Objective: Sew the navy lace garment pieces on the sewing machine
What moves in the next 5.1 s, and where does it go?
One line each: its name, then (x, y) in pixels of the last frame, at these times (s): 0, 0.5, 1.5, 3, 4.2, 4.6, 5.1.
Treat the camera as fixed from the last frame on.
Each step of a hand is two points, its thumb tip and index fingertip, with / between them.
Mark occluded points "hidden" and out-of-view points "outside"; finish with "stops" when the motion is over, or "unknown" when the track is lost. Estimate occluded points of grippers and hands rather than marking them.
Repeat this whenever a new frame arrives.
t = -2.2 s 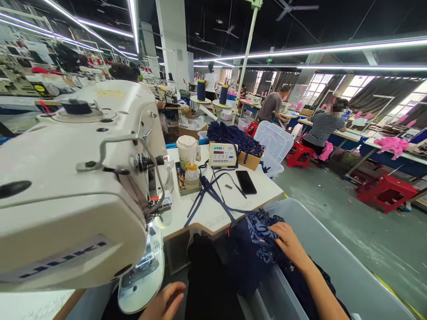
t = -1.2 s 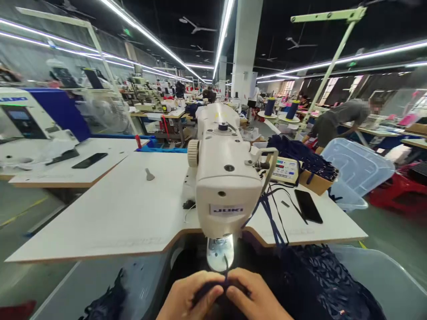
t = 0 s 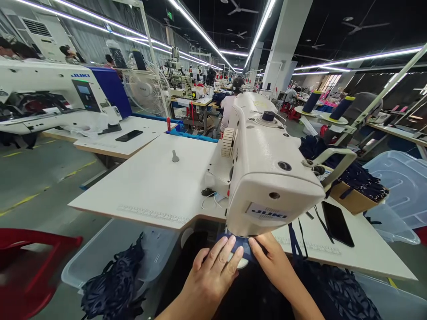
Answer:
navy lace garment piece: (242, 262) (245, 265) (245, 265) (245, 261) (251, 284) (249, 284) (249, 278)
right hand: (252, 240)/(247, 245) (251, 238)/(244, 240) (251, 237)/(248, 246) (254, 253)/(250, 249) (251, 236)/(252, 239) (251, 236)/(248, 234) (250, 236)/(248, 237)

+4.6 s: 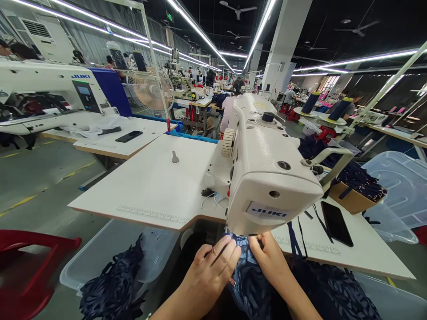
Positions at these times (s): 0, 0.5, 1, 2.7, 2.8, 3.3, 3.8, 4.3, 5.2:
navy lace garment piece: (250, 283) (250, 277) (245, 278) (246, 267) (246, 263) (248, 256) (251, 260) (247, 254) (254, 260)
navy strap with slider: hidden hidden hidden (307, 208) (318, 197) (262, 237) hidden hidden hidden
left hand: (231, 268)/(240, 251) (233, 269)/(239, 251) (230, 266)/(238, 248) (254, 303)/(249, 251) (252, 282)/(247, 247) (247, 265)/(252, 254) (236, 276)/(249, 261) (237, 273)/(252, 261) (245, 268)/(251, 253)
right hand: (251, 236)/(249, 234) (250, 236)/(248, 237) (250, 235)/(248, 236) (318, 212)/(316, 215) (338, 203)/(329, 206) (263, 221)/(262, 233) (251, 234)/(250, 230) (249, 233)/(247, 228) (249, 229)/(247, 233)

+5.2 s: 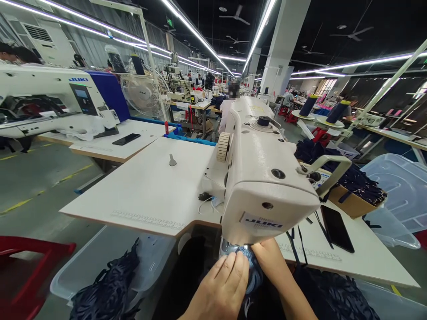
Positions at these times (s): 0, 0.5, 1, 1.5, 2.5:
navy lace garment piece: (251, 271) (250, 270) (249, 270) (250, 269) (242, 260)
left hand: (241, 280)/(248, 263) (247, 275)/(248, 258) (246, 276)/(247, 257) (245, 276)/(247, 257) (245, 273)/(242, 252)
right hand: (247, 236)/(244, 240) (243, 226)/(233, 219) (242, 227)/(237, 213) (243, 226)/(238, 213) (238, 226)/(237, 215)

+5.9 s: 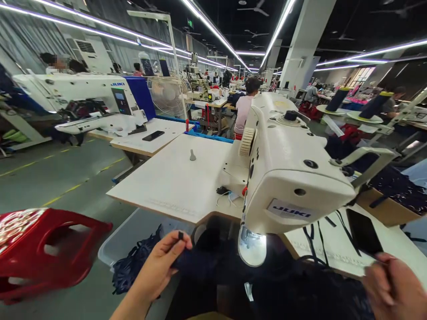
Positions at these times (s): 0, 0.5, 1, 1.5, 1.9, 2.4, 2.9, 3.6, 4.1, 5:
navy lace garment piece: (217, 268) (257, 297) (259, 302) (265, 309) (267, 298) (263, 301) (262, 300) (256, 276) (264, 263) (266, 263)
navy strap with slider: hidden (266, 271) (269, 279) (274, 295) (279, 252) (297, 284) (300, 298) (266, 241) hidden hidden
left hand: (187, 240)/(188, 242) (260, 271)/(260, 277) (260, 276)/(261, 287) (258, 295)/(263, 303) (262, 274)/(250, 272) (265, 277)/(258, 283) (261, 278)/(259, 283) (249, 267)/(250, 253) (254, 267)/(264, 257) (253, 269)/(264, 258)

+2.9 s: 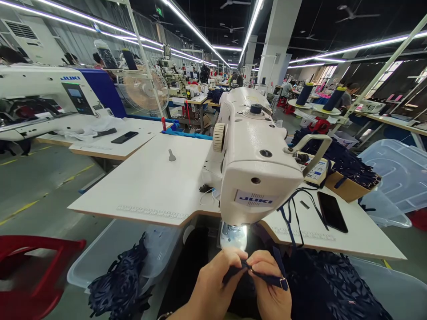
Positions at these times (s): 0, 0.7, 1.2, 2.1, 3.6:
navy lace garment piece: (242, 289) (237, 268) (244, 254) (246, 253) (246, 248)
navy strap with slider: (275, 279) (246, 233) hidden hidden hidden
left hand: (241, 269)/(239, 274) (229, 261)/(229, 247) (235, 260)/(244, 249) (234, 262)/(244, 249) (241, 253)/(241, 235)
right hand: (252, 268)/(254, 274) (241, 241)/(242, 245) (247, 225)/(243, 223) (247, 232)/(249, 238) (242, 220)/(235, 223)

